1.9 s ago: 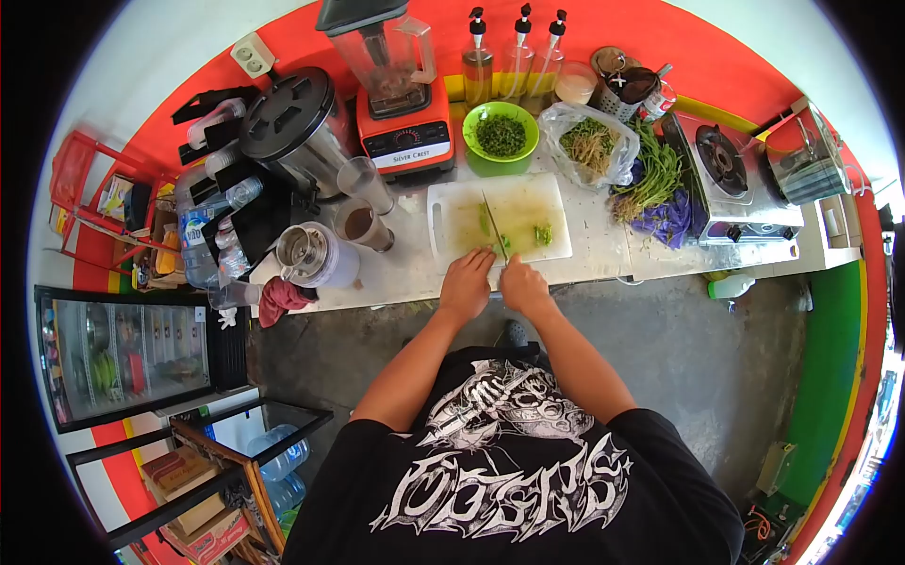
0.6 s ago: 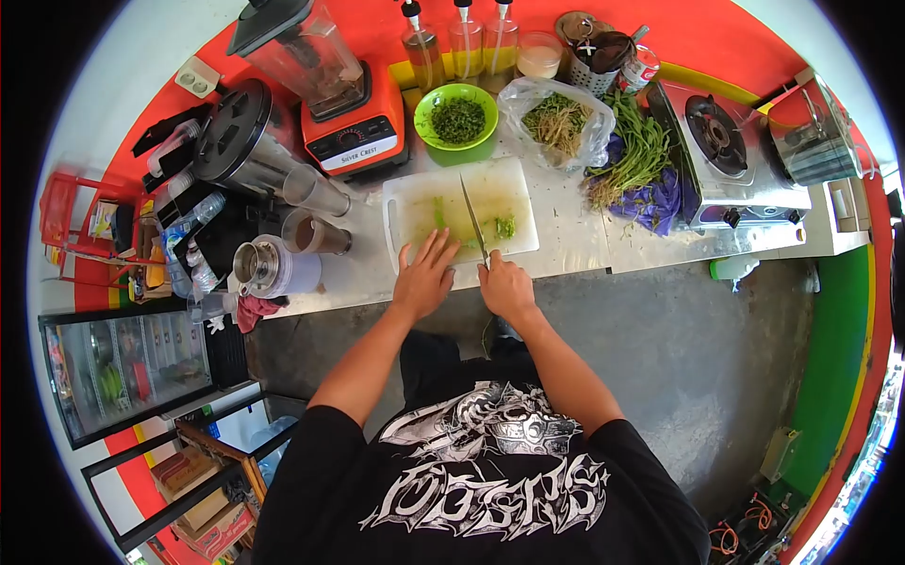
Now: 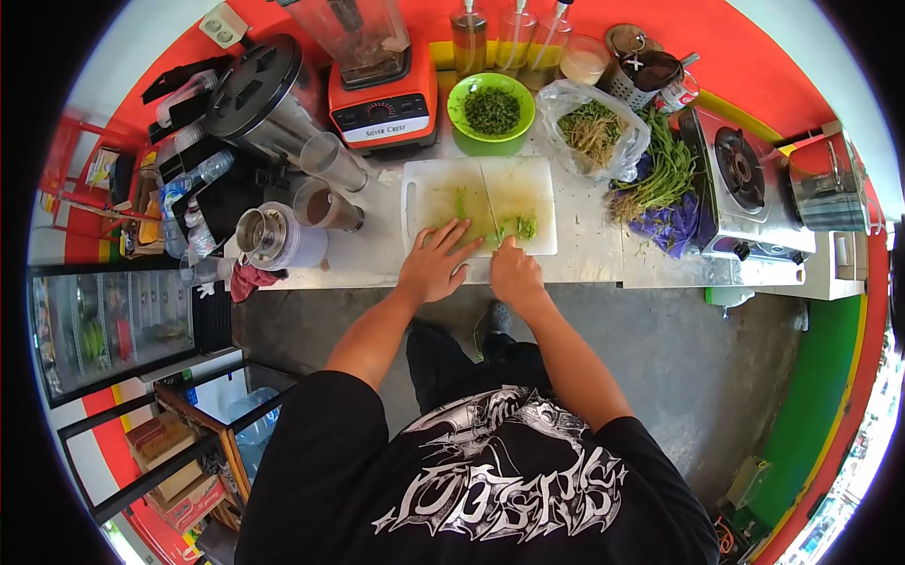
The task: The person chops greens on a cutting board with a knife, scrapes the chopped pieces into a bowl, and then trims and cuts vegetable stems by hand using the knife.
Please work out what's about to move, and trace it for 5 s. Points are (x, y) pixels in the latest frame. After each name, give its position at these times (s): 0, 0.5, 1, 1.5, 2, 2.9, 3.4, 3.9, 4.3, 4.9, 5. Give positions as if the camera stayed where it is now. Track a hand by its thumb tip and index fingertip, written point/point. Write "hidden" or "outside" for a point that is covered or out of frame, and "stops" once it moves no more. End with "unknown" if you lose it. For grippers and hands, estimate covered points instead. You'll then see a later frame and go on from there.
kitchen knife: (493, 212) (495, 230) (493, 227) (488, 216) (487, 213) (486, 225) (481, 215) (481, 222) (498, 215) (507, 218) (516, 216)
right hand: (495, 249)/(510, 248) (499, 269)/(515, 261) (501, 273)/(511, 262) (491, 261)/(505, 258) (492, 252)/(505, 248) (487, 259)/(503, 257) (486, 254)/(501, 252) (482, 263)/(498, 260) (496, 257)/(510, 255) (504, 261)/(519, 260) (517, 259)/(533, 258)

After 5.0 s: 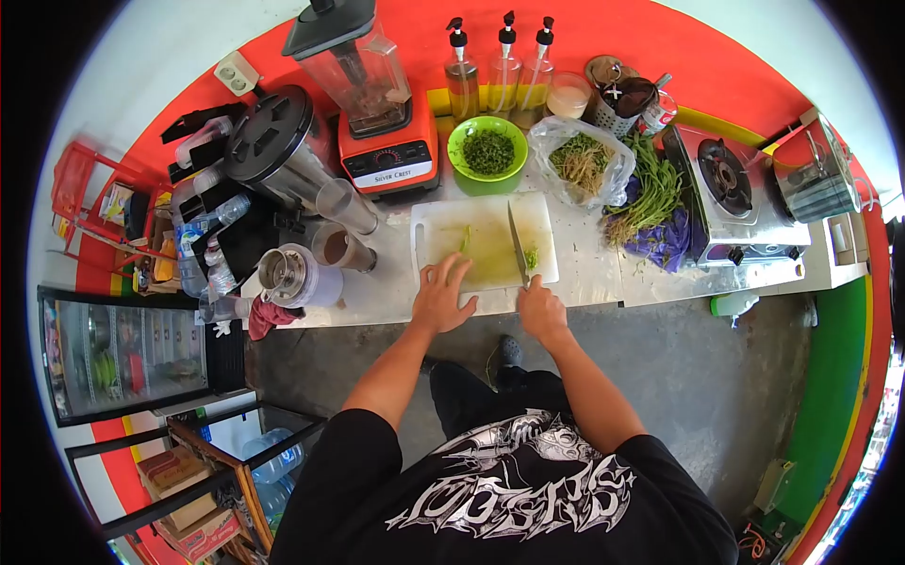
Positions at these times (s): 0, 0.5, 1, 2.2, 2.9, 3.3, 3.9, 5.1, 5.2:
kitchen knife: (518, 249) (528, 259) (527, 255) (540, 268) (498, 267) (489, 265) (485, 257) stops
short green stem piece: (465, 240) (462, 267) (490, 270) (495, 270) (488, 275) (489, 275) (487, 274) stops
left hand: (471, 295)/(469, 261) (463, 273)/(461, 271) (483, 272)/(485, 263) (496, 268)/(491, 261) (484, 270)/(483, 269) (482, 274)/(484, 271) (480, 273)/(480, 270) stops
right hand: (522, 288)/(536, 286) (533, 295)/(545, 295) (533, 297)/(544, 296) (549, 310)/(558, 306) (510, 299)/(522, 292) (505, 302)/(512, 294) (500, 293)/(510, 281) (494, 294)/(502, 280) (495, 299)/(502, 284)

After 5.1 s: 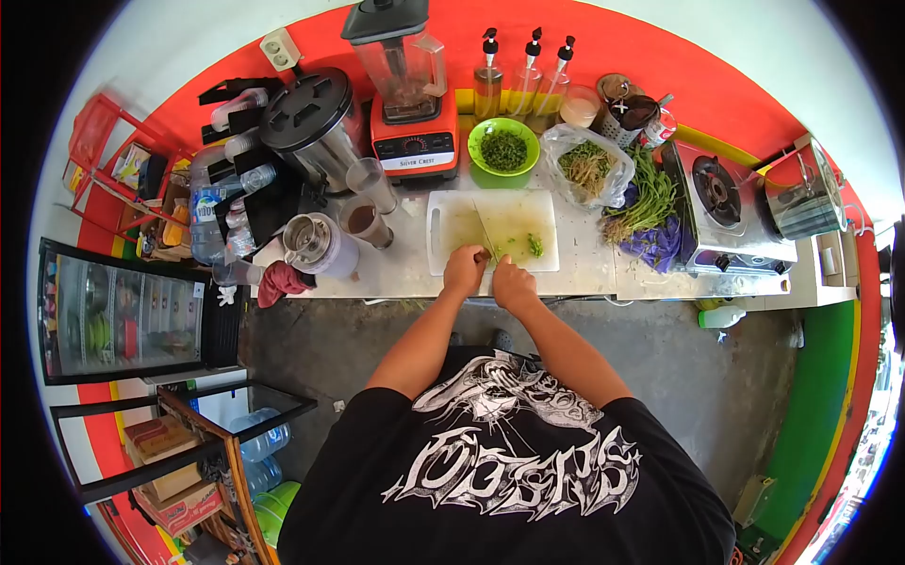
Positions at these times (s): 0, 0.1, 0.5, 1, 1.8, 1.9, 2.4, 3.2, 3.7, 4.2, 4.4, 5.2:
kitchen knife: (489, 240) (491, 244) (488, 242) (488, 247) (485, 247) (485, 247) (526, 242) (504, 241) (501, 239) stops
left hand: (485, 261)/(486, 254) (486, 261)/(485, 254) (484, 260)/(483, 255) (484, 259)/(484, 257) (482, 260)/(482, 257) (482, 262)/(481, 259) (503, 250)/(504, 247) (492, 257)/(480, 240) (492, 255)/(467, 219) stops
right hand: (501, 276)/(508, 265) (501, 281)/(508, 268) (498, 276)/(508, 269) (498, 280)/(506, 274) (489, 278)/(502, 275) (488, 279)/(500, 277) (524, 273)/(536, 275) (504, 272)/(518, 272) (503, 272)/(516, 270) stops

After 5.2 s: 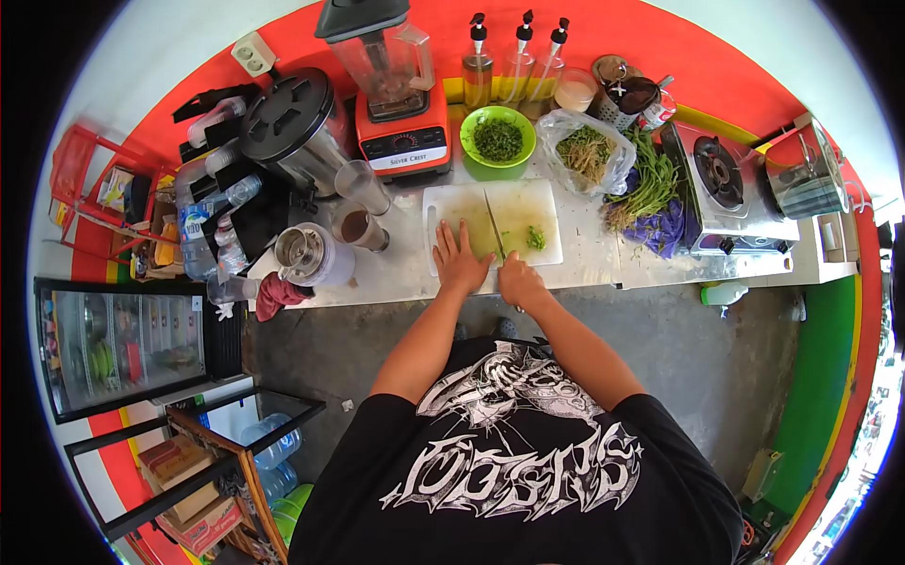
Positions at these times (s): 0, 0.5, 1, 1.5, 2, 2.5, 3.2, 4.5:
kitchen knife: (496, 232) (494, 235) (493, 235) (488, 226) (524, 230) (516, 245) (532, 241) (529, 176)
white cutting board: (492, 226) (492, 226) (492, 226) (492, 226) (493, 227) (492, 227) (498, 242) (486, 196)
pile of chopped greens: (534, 237) (534, 237) (534, 237) (534, 237) (534, 237) (534, 237) (548, 247) (520, 171)
left hand: (493, 253)/(460, 215) (493, 252)/(461, 215) (491, 253)/(461, 217) (468, 259)/(451, 225) (435, 241)/(422, 234) (432, 237)/(418, 234) (448, 268)/(464, 248) (475, 263)/(458, 224)
right hand: (500, 265)/(514, 261) (502, 272)/(512, 267) (499, 272)/(511, 268) (493, 258)/(507, 256) (522, 265)/(534, 266) (521, 279)/(531, 276) (543, 278)/(553, 275) (573, 181)/(564, 168)

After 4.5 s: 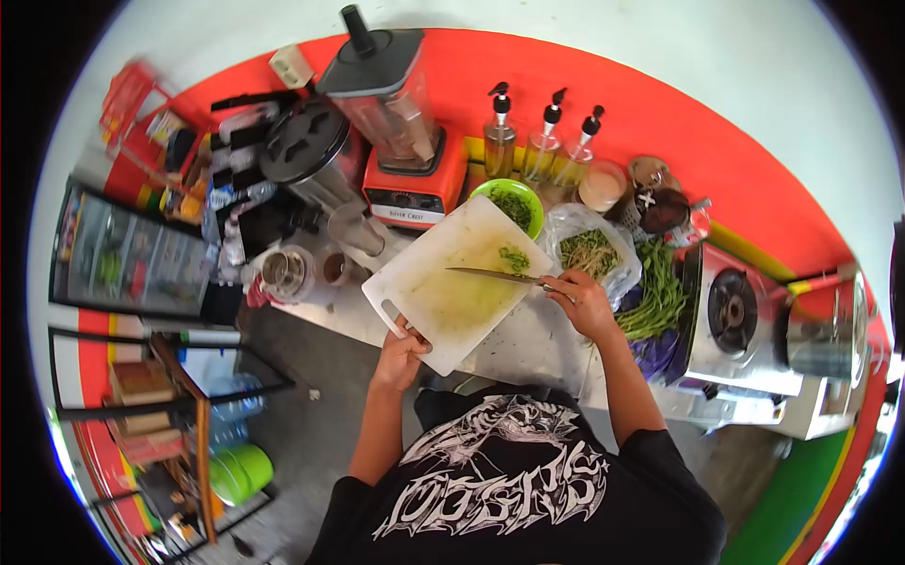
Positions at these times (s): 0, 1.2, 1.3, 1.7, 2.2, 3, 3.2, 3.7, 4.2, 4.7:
kitchen knife: (506, 275) (536, 233) (534, 226) (515, 206) (519, 213) (556, 246) (541, 255) (545, 284) (520, 344) (502, 334)
white cutting board: (457, 282) (460, 292) (459, 292) (470, 301) (490, 299) (469, 285) (465, 286) (455, 295) (463, 326) (466, 319)
left hand: (420, 346)/(422, 301) (435, 355)/(429, 309) (436, 353)/(429, 308) (424, 322)/(427, 312) (451, 315)/(452, 309) (431, 302)/(431, 295) (430, 306)/(429, 298) (413, 304)/(417, 294) (420, 314)/(426, 306) (409, 313)/(416, 304)
right hand: (551, 293)/(546, 278) (551, 248)/(550, 233) (552, 241)/(552, 229) (535, 225)/(530, 233) (534, 224)/(534, 229) (583, 277)/(582, 264) (573, 278)/(569, 256) (571, 312)/(574, 292) (531, 382)/(541, 360) (500, 371)/(521, 352)

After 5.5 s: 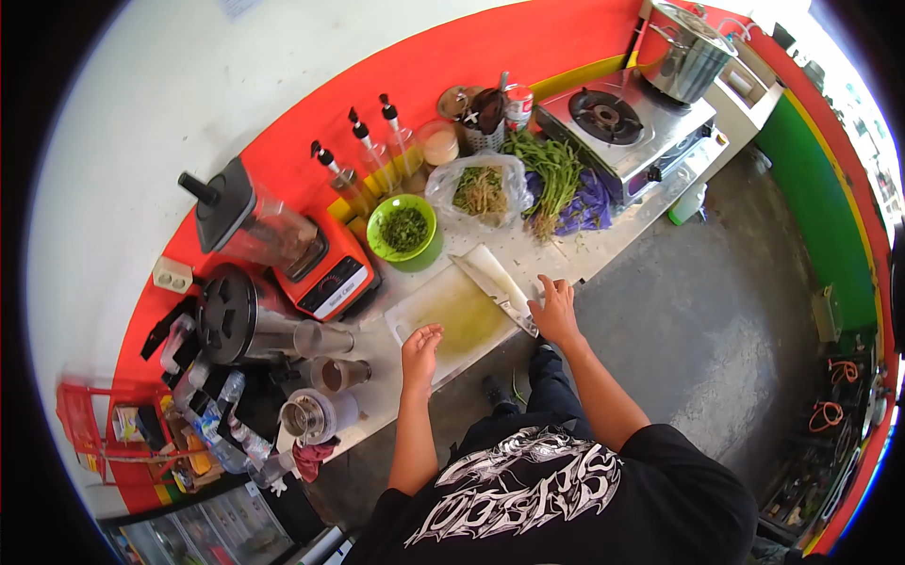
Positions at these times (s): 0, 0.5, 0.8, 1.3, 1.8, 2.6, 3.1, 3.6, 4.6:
kitchen knife: (498, 295) (498, 295) (498, 295) (498, 295) (498, 295) (498, 295) (498, 295) (487, 288) (468, 250)
leafy vegetable stem with root: hidden hidden hidden (536, 200) (587, 127) (612, 174) (444, 265) (394, 344) (411, 290)
left hand: (438, 331)/(440, 324) (502, 255)/(506, 249) (524, 225)/(525, 217) (524, 211)/(521, 206) (572, 131)/(569, 124) (626, 174)/(625, 159) (430, 262)/(429, 252) (382, 338)/(378, 328) (409, 291)/(405, 278)
right hand: (532, 302)/(542, 271) (586, 256)/(589, 242) (611, 224)/(610, 213) (647, 207)/(642, 197) (658, 188)/(653, 174) (623, 177)/(613, 172) (481, 250)/(470, 241) (489, 297)/(494, 273) (492, 270)/(482, 243)

